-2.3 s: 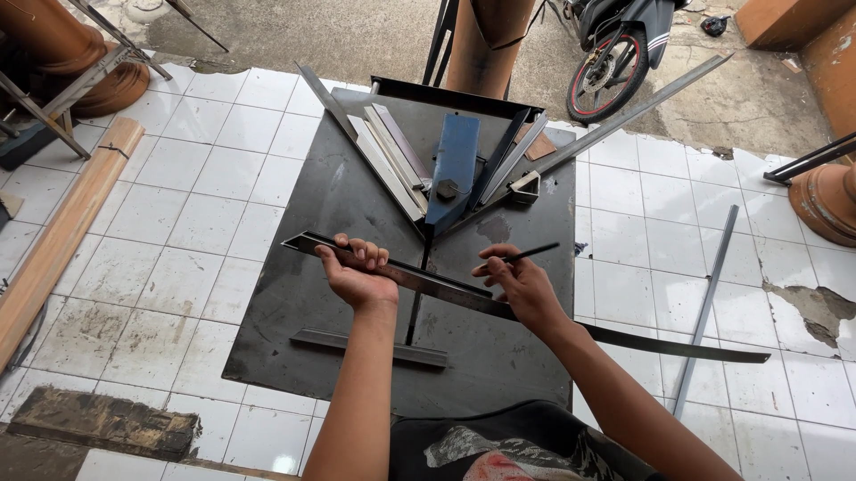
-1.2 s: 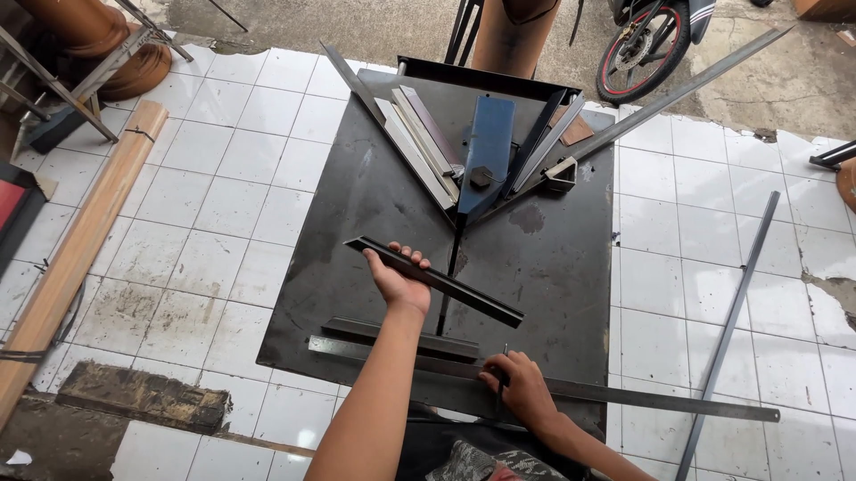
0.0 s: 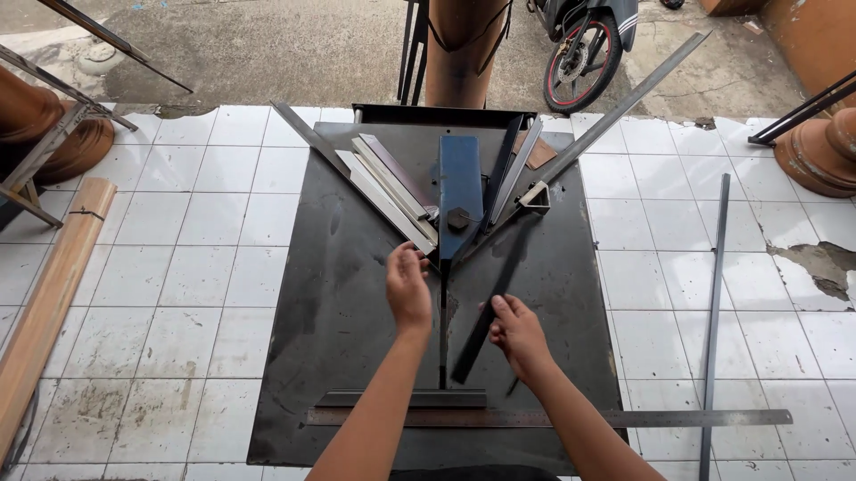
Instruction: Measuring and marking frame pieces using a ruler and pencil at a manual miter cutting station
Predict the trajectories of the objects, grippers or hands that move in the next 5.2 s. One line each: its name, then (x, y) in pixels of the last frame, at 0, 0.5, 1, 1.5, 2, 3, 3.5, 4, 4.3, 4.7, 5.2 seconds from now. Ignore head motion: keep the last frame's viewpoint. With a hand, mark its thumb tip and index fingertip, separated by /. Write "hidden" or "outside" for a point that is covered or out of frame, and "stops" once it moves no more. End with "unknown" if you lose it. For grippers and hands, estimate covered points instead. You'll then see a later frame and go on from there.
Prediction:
black frame piece: (492, 302) (471, 275) (475, 257) stops
left hand: (406, 251)/(412, 246) (389, 305)/(378, 290) (395, 306)/(379, 291) (442, 310)/(429, 300) (437, 308)/(429, 305) (399, 296)/(395, 282) stops
right hand: (495, 298)/(488, 299) (478, 268)/(489, 282) (478, 260)/(493, 243) (493, 254)/(504, 234) (485, 252)/(508, 230) (483, 263)/(502, 233) (469, 290)/(482, 256) (462, 286)/(481, 254) (465, 281)/(484, 249) (466, 278)/(487, 245) (470, 277)/(487, 245)

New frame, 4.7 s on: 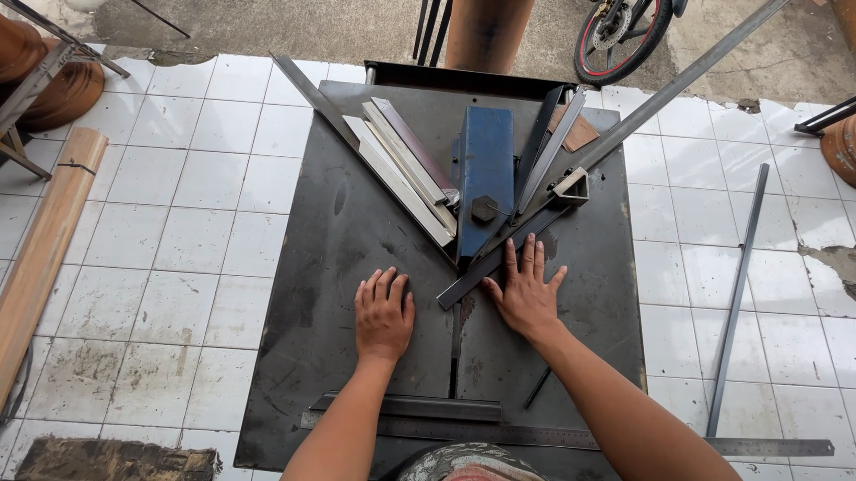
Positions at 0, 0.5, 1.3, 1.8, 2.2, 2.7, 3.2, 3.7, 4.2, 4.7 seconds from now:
black frame piece: (498, 258) (498, 257) (500, 252) (500, 285) (509, 306) (522, 317) (551, 347) (554, 340) stops
black frame piece: (407, 408) (407, 408) (407, 408) (407, 408) (407, 408) (407, 408) (404, 407) (439, 342) (470, 340) (517, 277)
small black frame offcut: hidden hidden (444, 299) (431, 336) (415, 341) (430, 337) (508, 348) stops
left hand: (408, 295)/(405, 278) (402, 294)/(403, 280) (406, 289)/(404, 277) (428, 344)/(426, 339) (411, 352)/(407, 348) (434, 347)/(427, 339) (475, 415)/(467, 382) (459, 317)/(464, 308) (460, 360)/(452, 340) (447, 300)/(438, 279)
right hand: (482, 277)/(508, 240) (486, 275)/(508, 240) (485, 270)/(505, 235) (497, 300)/(490, 273) (516, 317)/(518, 315) (523, 322)/(523, 318) (545, 345)/(545, 339) (508, 303)/(486, 299) (511, 301)/(532, 260) (519, 273)/(525, 274)

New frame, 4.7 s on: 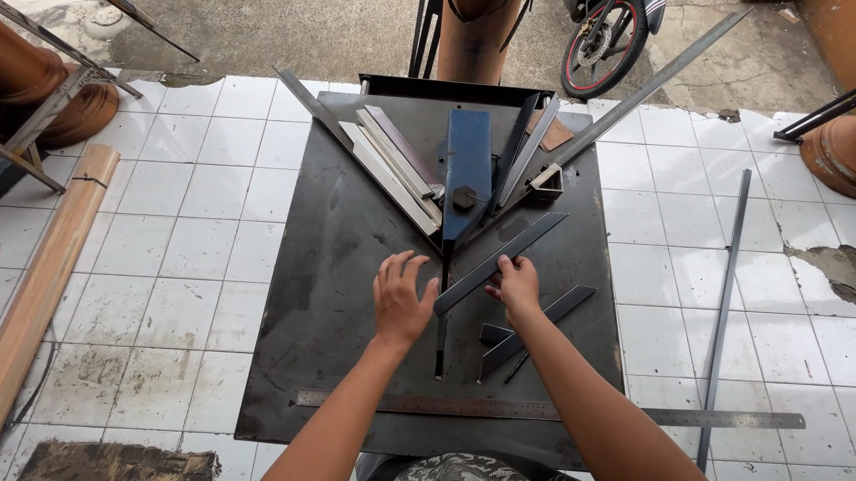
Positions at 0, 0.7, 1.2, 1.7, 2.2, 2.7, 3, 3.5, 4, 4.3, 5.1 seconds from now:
black frame piece: (500, 262) (468, 271) (473, 253) (485, 241) (485, 237) (491, 211) (491, 230) (495, 237) stops
small black frame offcut: (495, 334) (495, 334) (495, 334) (495, 334) (495, 334) (495, 334) (495, 334) (494, 319) (512, 294) (616, 276) (561, 248)
small black frame offcut: hidden hidden hidden hidden hidden (435, 263) (435, 263) (435, 263) (503, 303) (613, 270) hidden
left hand: (434, 280)/(426, 261) (439, 312)/(434, 291) (392, 285)/(390, 266) (394, 284)/(391, 265) (394, 277)/(393, 262) (397, 256)/(397, 241) (397, 272)/(394, 263) (441, 291)/(421, 277) (517, 310)/(504, 299) (624, 282)/(612, 261) (629, 264)/(618, 255)
right hand: (502, 257)/(508, 260) (478, 274)/(511, 259) (461, 263)/(482, 244) (469, 252)/(496, 226) (470, 246)/(497, 220) (471, 224)/(497, 198) (470, 244)/(497, 217) (487, 338)/(487, 306) (525, 268)/(497, 276) (625, 253)/(613, 251) (553, 236)/(548, 241)

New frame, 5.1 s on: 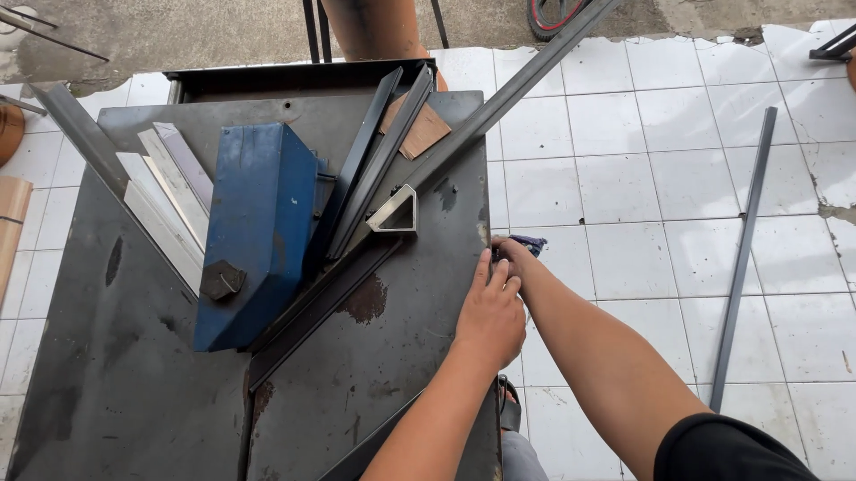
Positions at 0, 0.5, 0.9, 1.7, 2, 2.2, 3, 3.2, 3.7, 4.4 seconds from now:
black frame piece: (321, 307) (321, 307) (316, 349) outside stops
black frame piece: (358, 154) (358, 154) (358, 154) (358, 154) (343, 160) (333, 185) (272, 374) (205, 348) (169, 329) (177, 308)
left hand: (519, 320)/(512, 302) (472, 332)/(476, 301) (324, 365)/(324, 328) (332, 410)/(342, 397) (282, 410)/(295, 401) (233, 412)/(255, 395) (148, 426)/(182, 403) (113, 398)/(112, 370) (214, 389)/(165, 345) (223, 398)/(193, 351)
right hand: (485, 241)/(481, 245) (501, 247)/(508, 249) (418, 311)/(420, 295) (301, 262)/(311, 250) (293, 248)/(324, 236) (284, 267)/(295, 262) (338, 359)/(356, 352) (291, 388)/(317, 376) (233, 419)/(260, 419) (237, 398)/(261, 399)

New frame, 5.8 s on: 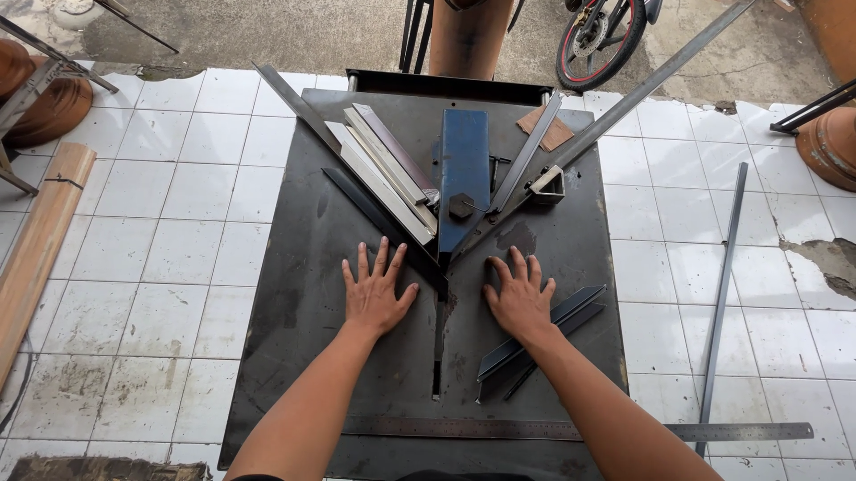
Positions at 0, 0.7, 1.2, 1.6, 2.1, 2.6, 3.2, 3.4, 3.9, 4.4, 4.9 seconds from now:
black frame piece: (385, 230) (386, 227) (384, 223) (385, 192) (383, 225) (378, 315) (457, 279) (458, 283) (473, 256) stops
left hand: (415, 287)/(404, 245) (418, 285)/(402, 243) (416, 282)/(403, 240) (414, 249)/(406, 210) (414, 277)/(403, 244) (424, 308)/(404, 294) (413, 311)/(401, 294) (377, 295)/(376, 276) stops
right hand: (487, 287)/(491, 261) (481, 289)/(490, 259) (481, 286)/(490, 257) (480, 255)/(489, 227) (474, 296)/(476, 271) (523, 279)/(524, 264) (500, 254)/(507, 254) (474, 298)/(480, 261) (463, 278)/(482, 244) (472, 267)/(486, 240) (474, 266)/(486, 242)

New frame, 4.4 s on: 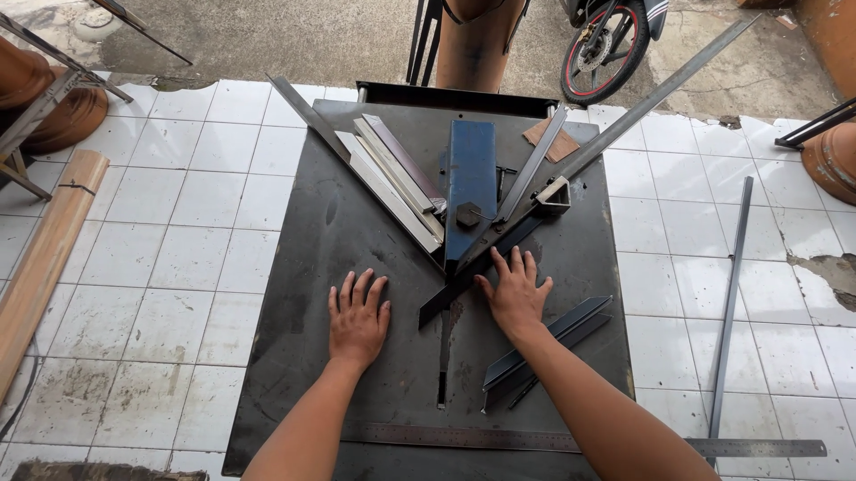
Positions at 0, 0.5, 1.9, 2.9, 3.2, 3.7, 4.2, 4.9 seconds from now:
black frame piece: (480, 267) (479, 268) (497, 249) (495, 250) (493, 253) (504, 294) (536, 332) (527, 335)
thin black frame sliver: (534, 267) (534, 267) (534, 267) (534, 267) (534, 267) (534, 267) (534, 267) (572, 246)
mitered black frame offcut: hidden hidden (402, 329) (444, 360) (453, 348) (462, 340) (496, 325) (558, 289)
left hand: (387, 303)/(383, 279) (387, 303)/(385, 282) (406, 340)/(394, 325) (449, 374)/(440, 356) (452, 362)/(445, 345) (461, 355)/(453, 336) (496, 336)/(490, 317) (573, 285)/(566, 273)
right hand: (478, 276)/(493, 249) (481, 275)/(493, 251) (479, 294)/(485, 274) (488, 303)/(465, 279) (480, 302)/(470, 272) (504, 300)/(466, 306) (533, 306)/(521, 301) (564, 249)/(571, 254)

